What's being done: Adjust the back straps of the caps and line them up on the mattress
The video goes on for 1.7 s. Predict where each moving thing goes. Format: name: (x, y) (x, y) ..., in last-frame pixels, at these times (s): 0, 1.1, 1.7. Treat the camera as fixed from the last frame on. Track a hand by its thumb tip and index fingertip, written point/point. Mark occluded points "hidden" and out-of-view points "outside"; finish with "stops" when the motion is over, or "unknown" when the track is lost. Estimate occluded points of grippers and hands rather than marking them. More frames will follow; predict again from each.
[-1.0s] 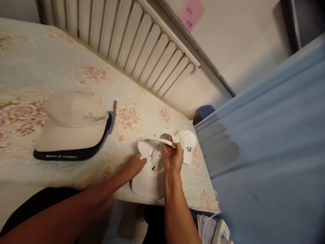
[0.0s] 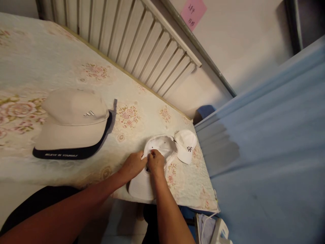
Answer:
right hand: (151, 154)/(149, 152) (162, 140)/(163, 140) unknown

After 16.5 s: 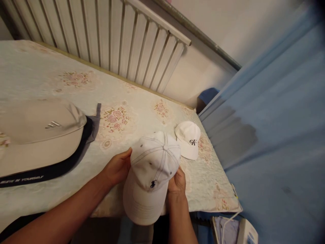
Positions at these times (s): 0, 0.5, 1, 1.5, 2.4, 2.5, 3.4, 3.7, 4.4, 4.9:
left hand: (135, 149)/(145, 148) (137, 163)/(145, 155) (130, 155)/(137, 162) (135, 148)/(144, 146) stops

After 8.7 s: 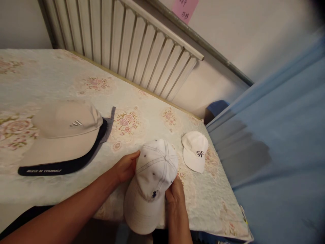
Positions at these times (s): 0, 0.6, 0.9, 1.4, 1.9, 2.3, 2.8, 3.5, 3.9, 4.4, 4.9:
right hand: (167, 168)/(167, 161) (168, 167)/(168, 160) (168, 168)/(168, 160) (168, 168)/(169, 160) (168, 167)/(168, 159) (168, 165)/(168, 157) (170, 165)/(168, 158) (168, 166)/(167, 160) (168, 166)/(167, 159) (167, 169)/(167, 162) (167, 185)/(167, 181)

